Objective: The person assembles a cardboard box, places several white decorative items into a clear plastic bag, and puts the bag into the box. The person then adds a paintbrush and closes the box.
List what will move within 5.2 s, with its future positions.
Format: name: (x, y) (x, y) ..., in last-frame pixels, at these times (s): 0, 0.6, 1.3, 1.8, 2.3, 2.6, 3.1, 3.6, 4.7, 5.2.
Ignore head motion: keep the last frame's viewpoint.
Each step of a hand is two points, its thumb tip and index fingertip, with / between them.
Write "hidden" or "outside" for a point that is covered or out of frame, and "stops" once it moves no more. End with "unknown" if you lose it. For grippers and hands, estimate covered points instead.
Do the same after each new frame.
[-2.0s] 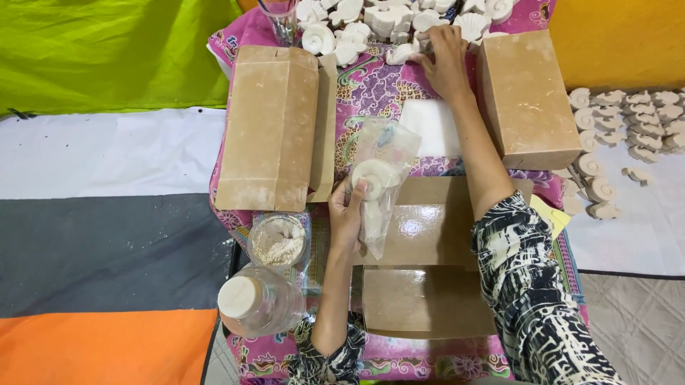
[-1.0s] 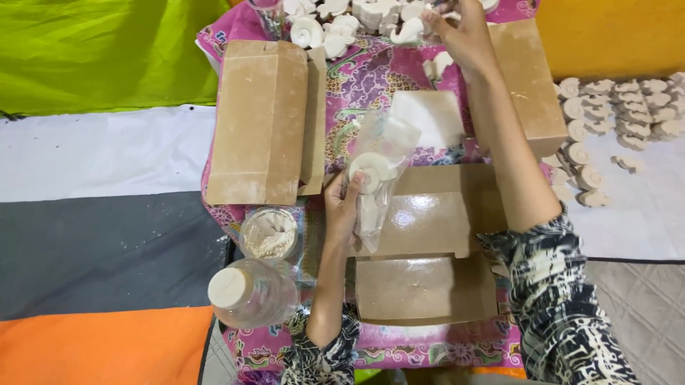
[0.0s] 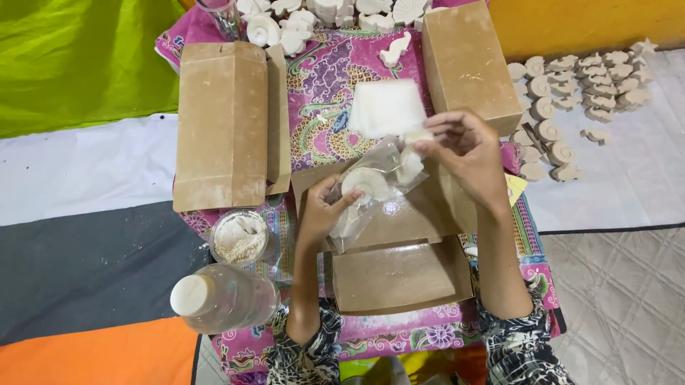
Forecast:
clear plastic bag with white ornaments: (371, 190) (376, 199) (378, 195) (383, 197) (399, 208) (404, 225) (393, 274) stops
white plaster seahorse: (411, 160) (402, 183) (403, 183) (406, 178) (414, 194) (418, 226) (426, 272) (420, 280) hidden hidden
left hand: (365, 194)/(358, 187) (373, 201)/(370, 190) (373, 197)/(370, 185) (381, 199)/(376, 187) (399, 257)/(400, 218) (395, 264)/(399, 234) (376, 310)/(371, 274) (372, 296)/(364, 261) (366, 297)/(364, 272) (375, 298)/(368, 274)
right hand: (414, 145)/(427, 118) (397, 163)/(401, 150) (399, 163)/(403, 153) (404, 147)/(403, 144) (405, 171)/(400, 170) (419, 195)/(413, 192) (437, 252)/(433, 249) (432, 263)/(435, 263) (395, 307)/(389, 263) (401, 292)/(399, 268)

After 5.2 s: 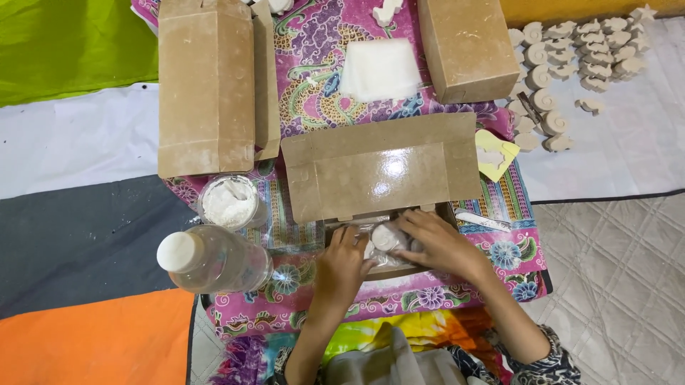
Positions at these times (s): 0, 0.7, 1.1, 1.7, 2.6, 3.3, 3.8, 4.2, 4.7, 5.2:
left hand: (371, 263)/(365, 239) (376, 254)/(365, 239) (378, 251)/(365, 237) (389, 264)/(389, 222) (396, 264)/(387, 220) (360, 266)/(359, 227) (357, 250)/(358, 229) stops
right hand: (398, 255)/(395, 233) (410, 263)/(398, 226) (408, 261)/(407, 230) (437, 242)/(429, 226) (429, 233)/(434, 233) (431, 261)/(442, 248) (459, 250)/(449, 244) (449, 242)/(444, 225) (450, 236)/(443, 226) (450, 238)/(441, 216)

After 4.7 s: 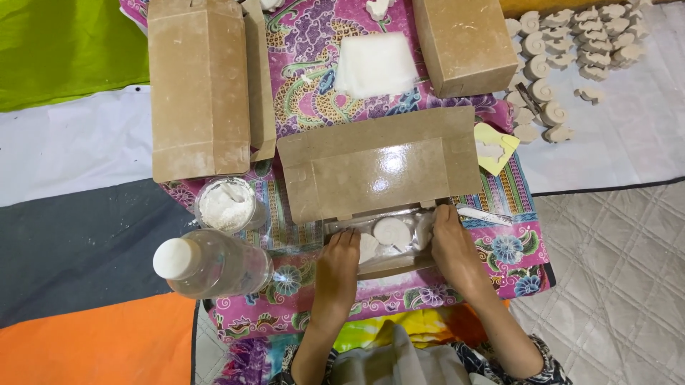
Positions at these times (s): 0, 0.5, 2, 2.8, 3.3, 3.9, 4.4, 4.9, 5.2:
clear plastic bag with white ornaments: (391, 236) (390, 237) (385, 238) (376, 243) stops
left hand: (353, 251)/(355, 229) (348, 252)/(351, 230) (389, 284)/(371, 246) (362, 271)/(336, 227) (363, 275)/(338, 229) (361, 274)/(343, 237) (360, 271)/(344, 237) (358, 278)/(338, 230) (317, 293)/(322, 242)
right hand: (445, 234)/(438, 224) (445, 236)/(436, 214) (419, 245)/(419, 218) (377, 196)/(375, 196) outside outside unknown

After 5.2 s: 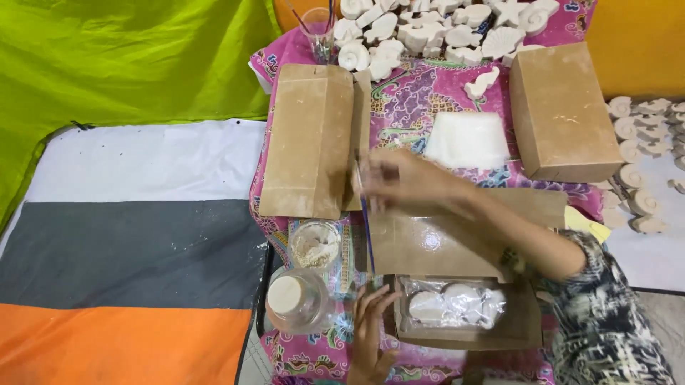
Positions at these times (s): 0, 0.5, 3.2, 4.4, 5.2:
blue paintbrush: (365, 214) (383, 275) (370, 265) (457, 314) (446, 333)
left hand: (393, 348)/(395, 293) (384, 307)/(393, 309) (383, 299)/(390, 298) (425, 317)/(421, 313) (410, 326)/(403, 315)
right hand: (361, 187)/(370, 181) (386, 253)/(382, 250) (337, 13)/outside (494, 313)/(488, 310) (488, 341)/(487, 333)

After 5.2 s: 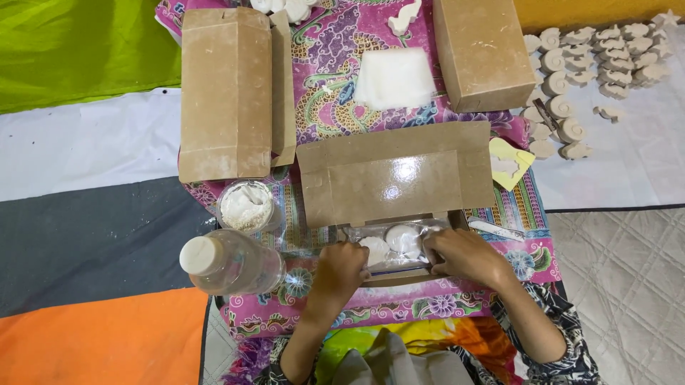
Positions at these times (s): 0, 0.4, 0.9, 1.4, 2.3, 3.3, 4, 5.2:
left hand: (367, 271)/(360, 262) (384, 271)/(366, 270) (395, 286)/(370, 281) (392, 282)/(372, 275) (321, 169)/(306, 156) (338, 189)/(321, 158) (318, 182)/(318, 170) (336, 179)/(329, 173)
right hand: (437, 270)/(436, 263) (452, 238)/(437, 214) (431, 270)/(424, 262) (426, 273)/(424, 272) (479, 162)/(499, 163) (346, 180)/(338, 181) (347, 181)/(341, 170) (341, 180)/(339, 173)

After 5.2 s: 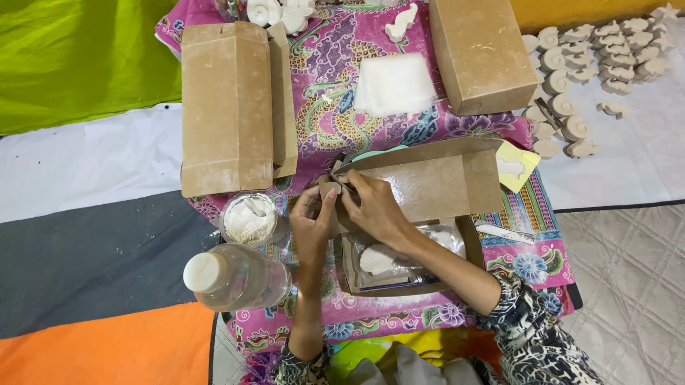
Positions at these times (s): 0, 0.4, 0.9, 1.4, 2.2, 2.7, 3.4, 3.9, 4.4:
left hand: (338, 192)/(331, 186) (341, 188)/(333, 186) (342, 187)/(332, 186) (335, 184)/(333, 184) (331, 182)/(333, 188) (332, 184)/(334, 188) (329, 186)/(327, 186) (338, 189)/(316, 183) (334, 195)/(335, 201)

